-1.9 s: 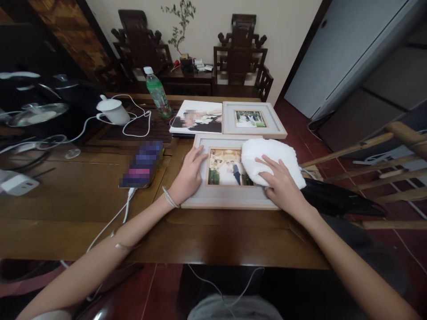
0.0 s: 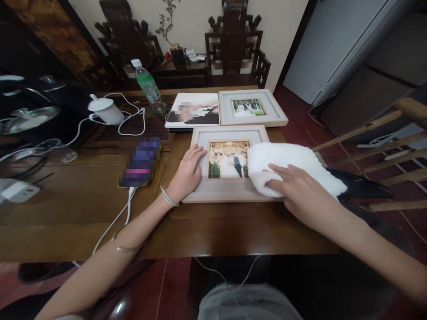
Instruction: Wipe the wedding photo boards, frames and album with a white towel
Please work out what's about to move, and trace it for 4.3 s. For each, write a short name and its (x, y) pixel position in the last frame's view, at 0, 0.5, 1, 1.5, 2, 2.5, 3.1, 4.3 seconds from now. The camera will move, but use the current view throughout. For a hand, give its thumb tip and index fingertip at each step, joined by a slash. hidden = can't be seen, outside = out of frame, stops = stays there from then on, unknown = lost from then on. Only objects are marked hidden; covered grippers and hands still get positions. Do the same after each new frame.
white towel: (290, 171) (276, 138) (280, 180) (262, 134) (271, 178) (261, 135) (260, 148) (257, 126)
right hand: (291, 193)/(264, 186) (271, 155)/(254, 150) (276, 202)/(251, 196) (259, 149)/(242, 146) (269, 199)/(241, 192) (258, 154)/(240, 149) (257, 167)/(235, 159) (259, 142)/(238, 142)

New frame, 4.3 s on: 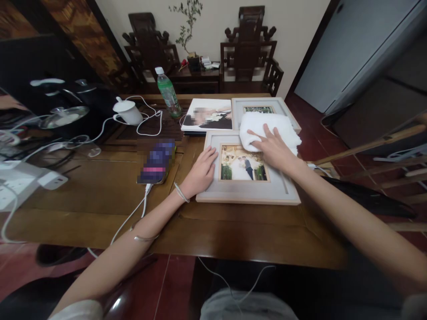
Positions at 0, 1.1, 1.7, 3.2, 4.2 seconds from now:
white towel: (269, 133) (267, 135) (261, 178) (237, 147) (250, 180)
left hand: (214, 164)/(221, 154) (217, 166)/(220, 153) (215, 165)/(219, 152) (213, 157)/(214, 143) (212, 165)/(221, 157)
right hand: (270, 150)/(249, 148) (261, 153)/(246, 147) (263, 198)/(238, 196) (222, 165)/(216, 163) (234, 201)/(228, 199)

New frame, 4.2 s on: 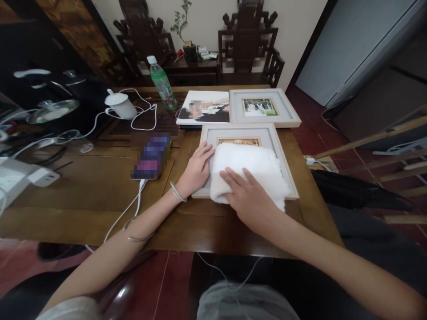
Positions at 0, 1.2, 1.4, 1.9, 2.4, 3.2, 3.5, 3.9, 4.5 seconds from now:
white towel: (248, 174) (302, 184) (286, 167) (236, 128) (293, 137) (282, 128) (295, 178) (278, 135) (282, 188)
right hand: (231, 195)/(225, 194) (300, 210)/(275, 205) (276, 186)/(256, 180) (230, 145)/(218, 142) (284, 153)/(271, 150) (271, 146)/(260, 142) (284, 197)/(266, 194) (271, 154)/(255, 147) (272, 214)/(250, 208)

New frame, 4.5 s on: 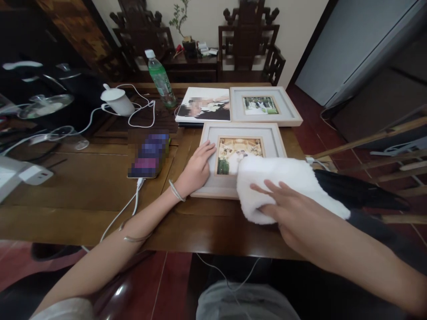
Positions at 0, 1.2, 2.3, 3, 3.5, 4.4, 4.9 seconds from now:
white towel: (284, 188) (266, 167) (262, 146) (266, 184) (256, 127) (237, 134) (263, 173)
left hand: (205, 161)/(219, 149) (206, 160)/(219, 149) (211, 159)/(219, 148) (211, 159)/(220, 147) (213, 158)/(220, 148) (210, 149)/(213, 136) (213, 151)/(215, 143)
right hand: (273, 215)/(251, 208) (264, 190)/(241, 185) (256, 166)/(237, 159) (260, 210)/(237, 207) (252, 149)/(234, 148) (223, 153)/(214, 151) (254, 201)/(237, 197)

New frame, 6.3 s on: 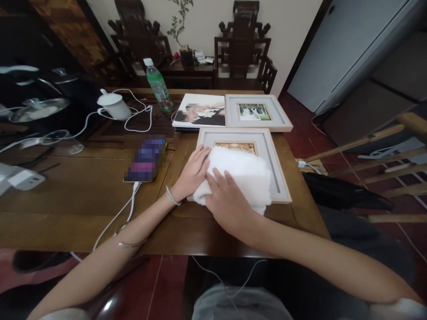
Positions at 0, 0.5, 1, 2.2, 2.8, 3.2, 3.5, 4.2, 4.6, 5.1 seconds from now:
white towel: (236, 179) (301, 178) (284, 145) (235, 131) (288, 153) (269, 140) (263, 143) (257, 152) (257, 148) (251, 191)
left hand: (209, 161)/(213, 150) (211, 166)/(216, 155) (208, 164)/(214, 154) (203, 165)/(214, 153) stops
right hand: (211, 198)/(208, 197) (289, 199)/(274, 196) (276, 162)/(262, 160) (225, 145)/(219, 146) (283, 171)/(267, 173) (268, 160)/(248, 157) (253, 160)/(244, 158) (252, 171)/(236, 165) (248, 168)/(236, 164) (248, 220)/(225, 213)

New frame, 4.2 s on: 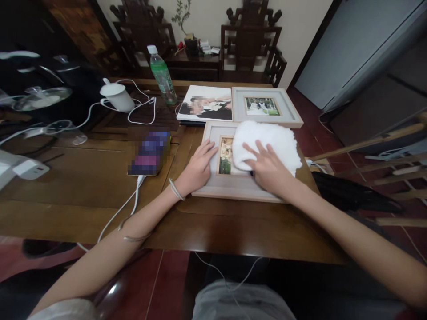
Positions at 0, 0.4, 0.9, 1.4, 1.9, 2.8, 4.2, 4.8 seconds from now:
white towel: (266, 148) (266, 143) (260, 188) (255, 135) (246, 177) (271, 176) (255, 176) (302, 146)
left hand: (206, 161)/(221, 148) (207, 162)/(221, 148) (209, 160)/(221, 148) (211, 159)/(220, 146) (213, 155)/(219, 144) (217, 154)/(217, 144) (217, 158)/(219, 146) (218, 160)/(221, 149)
right hand: (259, 168)/(242, 161) (255, 165)/(243, 160) (255, 219)/(231, 210) (248, 157)/(233, 152) (241, 204)/(221, 198) (257, 202)/(241, 197) (230, 197)/(228, 195) (286, 163)/(273, 160)

